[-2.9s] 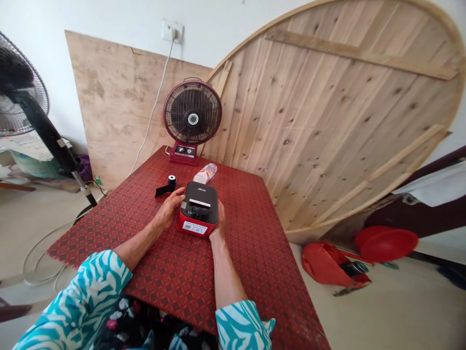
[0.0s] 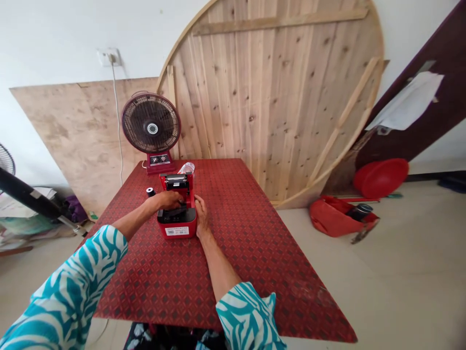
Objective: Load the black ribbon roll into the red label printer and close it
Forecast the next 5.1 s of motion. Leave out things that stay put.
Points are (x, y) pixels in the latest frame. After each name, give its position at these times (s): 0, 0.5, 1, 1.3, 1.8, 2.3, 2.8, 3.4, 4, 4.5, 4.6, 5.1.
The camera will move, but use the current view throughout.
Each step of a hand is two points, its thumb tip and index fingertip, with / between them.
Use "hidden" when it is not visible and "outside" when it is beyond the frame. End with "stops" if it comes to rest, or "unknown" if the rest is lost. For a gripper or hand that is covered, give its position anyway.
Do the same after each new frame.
black ribbon roll with white core: (151, 193) (151, 193) (151, 193) (151, 193) (151, 191) (169, 198) (181, 201) (179, 208) (178, 207) (174, 207) (175, 208) hidden
black ribbon roll with white core: (177, 204) (175, 196) (133, 200) (136, 203) stops
left hand: (178, 207)/(183, 207) (173, 202)/(180, 195) (135, 202)/(135, 195) (142, 195)/(144, 189) (149, 193)/(148, 190) (169, 203)/(171, 196) (179, 207)/(182, 203) (175, 216)/(178, 209) (177, 223)/(180, 223) (175, 229)/(180, 226) (174, 229)/(180, 226) (165, 216)/(168, 209)

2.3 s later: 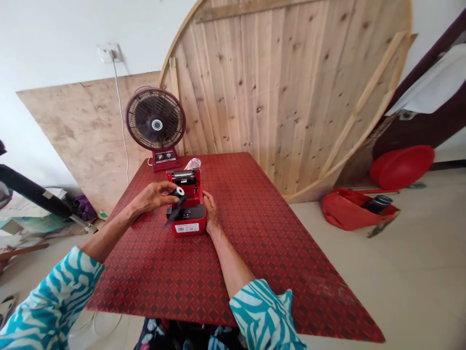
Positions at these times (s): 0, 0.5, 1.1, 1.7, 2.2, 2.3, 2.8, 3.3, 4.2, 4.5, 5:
black ribbon roll with white core: (177, 195) (189, 198) (188, 205) (187, 204) (182, 205) (183, 205) hidden hidden hidden hidden (185, 200)
left hand: (178, 200)/(179, 193) (188, 204)/(190, 200) (184, 214)/(187, 206) (186, 221)/(189, 220) (185, 226)/(190, 224) (184, 226)/(189, 224) (174, 214)/(176, 206) (171, 201)/(171, 197) (170, 208)/(172, 197) stops

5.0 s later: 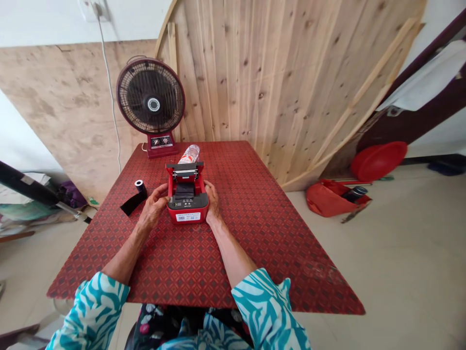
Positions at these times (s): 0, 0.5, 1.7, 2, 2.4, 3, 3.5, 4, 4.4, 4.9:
black ribbon roll with white core: (186, 191) (186, 191) (188, 184) (181, 179) (150, 171) (151, 174) stops
black ribbon roll with white core: (140, 188) (140, 188) (140, 188) (140, 188) (140, 188) (140, 188) (141, 188) (142, 180) (185, 183) (186, 187)
left hand: (170, 197)/(170, 184) (179, 184)/(180, 176) (185, 189)/(192, 185) (176, 185)/(181, 177) (151, 174)/(147, 168) (149, 175)/(147, 169) (141, 191)/(141, 182) (145, 189)/(139, 180) (183, 186)/(187, 180) (183, 191)/(189, 187)

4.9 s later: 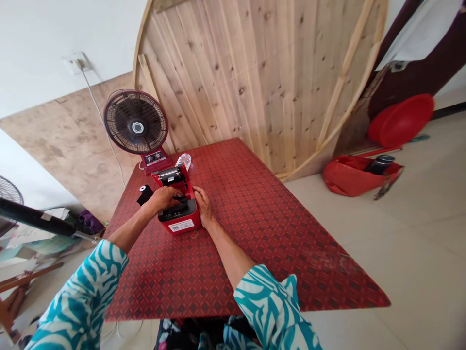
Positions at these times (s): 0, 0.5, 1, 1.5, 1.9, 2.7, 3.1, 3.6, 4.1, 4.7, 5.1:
left hand: (177, 202)/(183, 197) (174, 210)/(176, 203) (178, 212)/(181, 211) (179, 228)/(181, 217) (169, 222)/(172, 210) (165, 205)/(163, 195) (164, 214)/(165, 197) (164, 215)/(165, 197) (164, 214)/(166, 197) (184, 202)/(183, 204) (180, 203)/(183, 195)
right hand: (196, 192)/(191, 187) (196, 192)/(192, 188) (196, 193)/(192, 189) (190, 168)/(183, 170) (192, 190)/(191, 187) (194, 192)/(195, 184) (199, 193)/(196, 189) (198, 193)/(195, 189) (196, 193)/(193, 190) stops

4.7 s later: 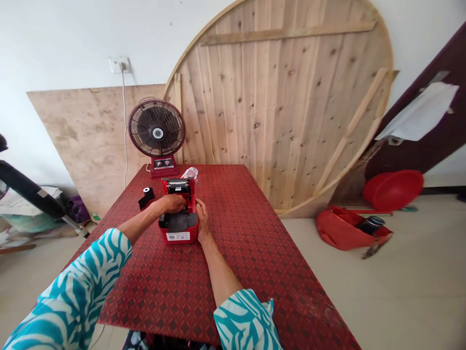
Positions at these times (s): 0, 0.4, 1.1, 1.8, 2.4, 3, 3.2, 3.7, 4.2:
black ribbon roll with white core: (147, 193) (147, 193) (147, 193) (150, 193) (168, 200) (181, 205) stops
black ribbon roll with white core: (180, 207) (182, 206) (133, 212) stops
left hand: (185, 212)/(184, 213) (181, 212)/(186, 205) (138, 213)/(131, 208) (150, 196)/(148, 194) (167, 205)/(172, 200) (178, 209)/(184, 209) (179, 210)/(182, 211) (178, 215)/(181, 212) (178, 214)/(181, 215)

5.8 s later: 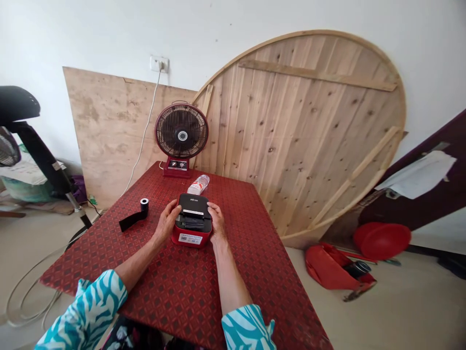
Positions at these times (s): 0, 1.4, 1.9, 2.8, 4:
left hand: (180, 205)/(179, 200) (179, 217)/(181, 201) (178, 218)/(181, 201) (196, 204)/(199, 201) (191, 213)/(196, 212)

